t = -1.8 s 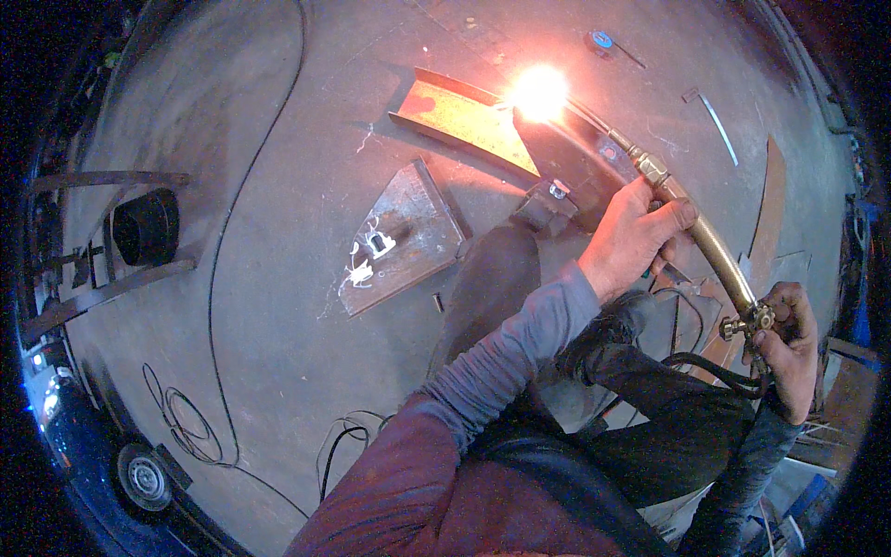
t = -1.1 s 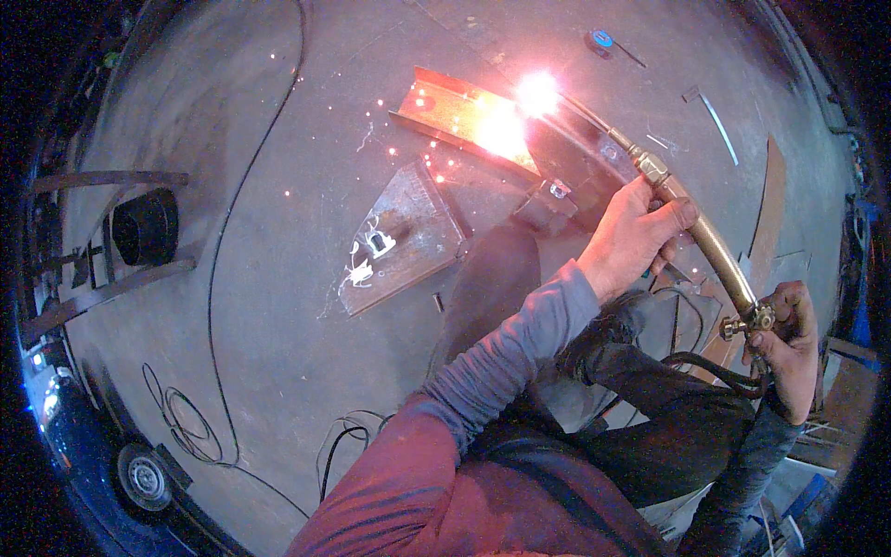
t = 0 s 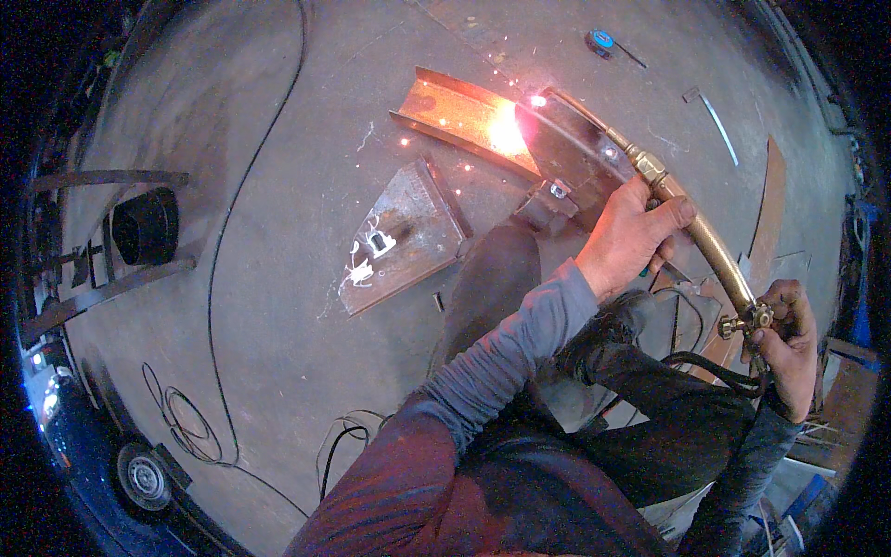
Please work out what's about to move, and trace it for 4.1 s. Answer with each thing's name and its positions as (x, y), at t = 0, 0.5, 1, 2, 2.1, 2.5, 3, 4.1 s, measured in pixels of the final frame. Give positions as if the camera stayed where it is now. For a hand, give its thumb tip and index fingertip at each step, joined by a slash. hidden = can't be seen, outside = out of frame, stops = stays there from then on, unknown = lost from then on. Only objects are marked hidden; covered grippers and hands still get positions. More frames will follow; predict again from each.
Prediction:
brass gas cutting torch: (670, 191) (669, 191) (670, 192) (692, 172) (691, 178) (675, 189) stops
green lighter: hidden hidden hidden (661, 264) (661, 258) (647, 245) (645, 253) (642, 252)
left hand: (690, 201)/(681, 207) (689, 201)/(679, 212) (691, 203)/(681, 207) (691, 213)/(686, 215) (688, 199)/(686, 203) (676, 167)/(672, 184) (681, 171)/(676, 193) (683, 170)/(674, 189)
right hand: (754, 334)/(766, 303) (752, 335)/(770, 299) (753, 335)/(770, 301) (771, 342)/(790, 299) (769, 345)/(789, 303) (764, 328)/(778, 298) stops

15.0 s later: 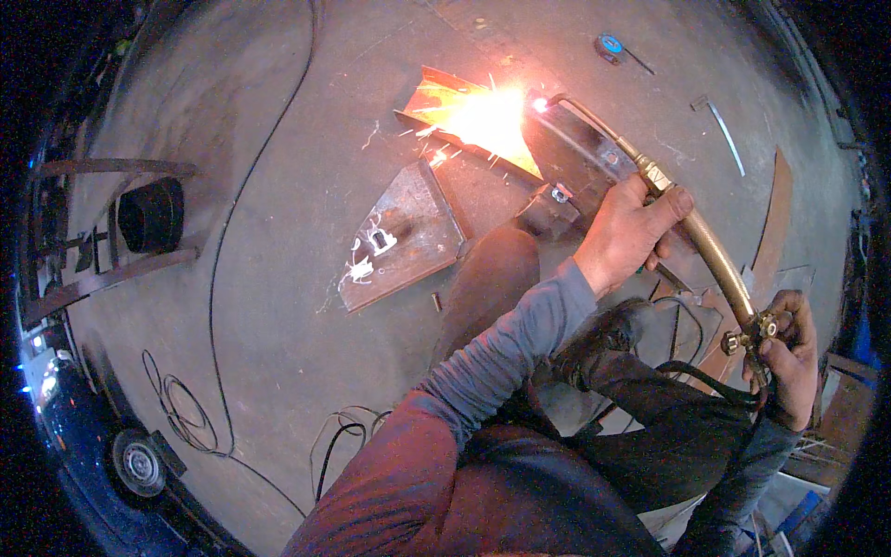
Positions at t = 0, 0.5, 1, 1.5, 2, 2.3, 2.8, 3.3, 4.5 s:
brass gas cutting torch: (674, 201) (674, 200) (672, 200) (671, 199) (672, 199) (675, 202) (675, 200) (709, 152) (670, 205)
green lighter: hidden hidden hidden hidden hidden hidden hidden (666, 196) (635, 280)
left hand: (684, 193)/(677, 205) (684, 193)/(677, 204) (683, 192)/(675, 204) (687, 193)/(678, 205) (685, 192)/(678, 202) (684, 193)/(681, 205) (685, 193)/(679, 201) (713, 189)/(695, 185) (681, 200)/(674, 209)
right hand: (764, 347)/(773, 308) (759, 343)/(775, 310) (761, 343)/(773, 309) (763, 345)/(771, 309) (758, 345)/(775, 311) (758, 348)/(776, 311) (753, 354)/(772, 309) (778, 341)/(790, 298) (746, 360)/(765, 330)

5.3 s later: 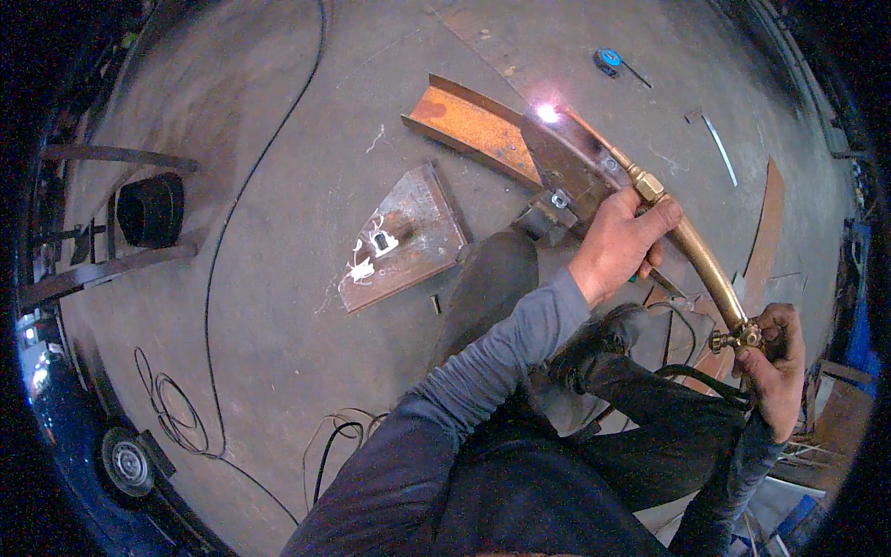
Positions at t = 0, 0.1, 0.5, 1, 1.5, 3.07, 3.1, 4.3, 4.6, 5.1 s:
brass gas cutting torch: (665, 209) (666, 209) (665, 209) (669, 210) (667, 208) (685, 201) (692, 204) (845, 239) (848, 225) (839, 222)
short metal bolt: (436, 304) (436, 304) (436, 304) (436, 304) (436, 304) (436, 304) (436, 304) (428, 294) (412, 202) (528, 97)
left hand: (675, 203)/(670, 214) (674, 205)/(670, 215) (674, 205)/(669, 215) (674, 202)/(669, 215) (674, 200)/(669, 212) (692, 199)/(681, 206) (699, 202)/(686, 207) (428, 291)/(422, 292) (436, 197)/(427, 189) (518, 100)/(510, 88)
right hand: (740, 354)/(758, 324) (741, 355)/(758, 325) (741, 354)/(758, 322) (742, 353)/(757, 321) (743, 351)/(759, 317) (746, 344)/(761, 297) (749, 347)/(764, 297) (812, 354)/(818, 329) stops

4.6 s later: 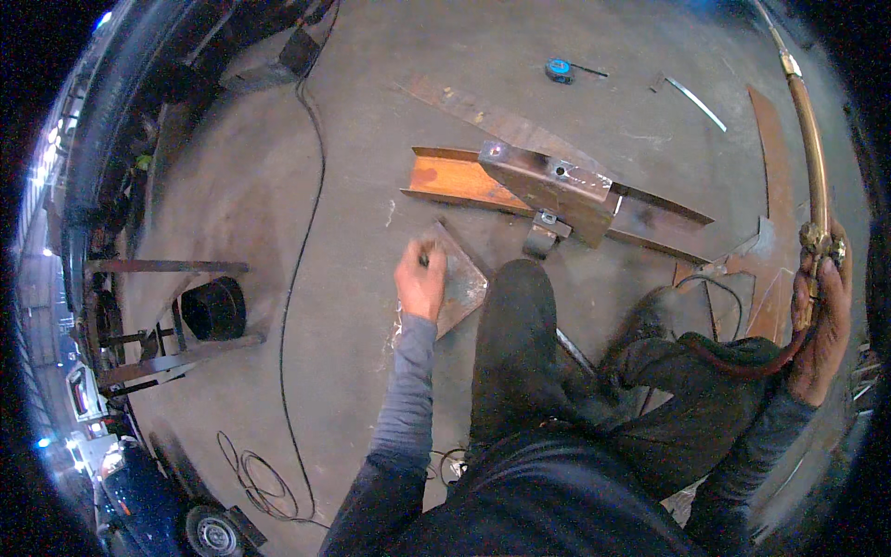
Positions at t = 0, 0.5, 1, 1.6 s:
short metal bolt: (423, 258) (478, 144) (485, 142) (483, 134)
left hand: (442, 248)/(435, 244) (477, 148)/(469, 140) (484, 148)/(478, 139) (477, 134)/(467, 127)

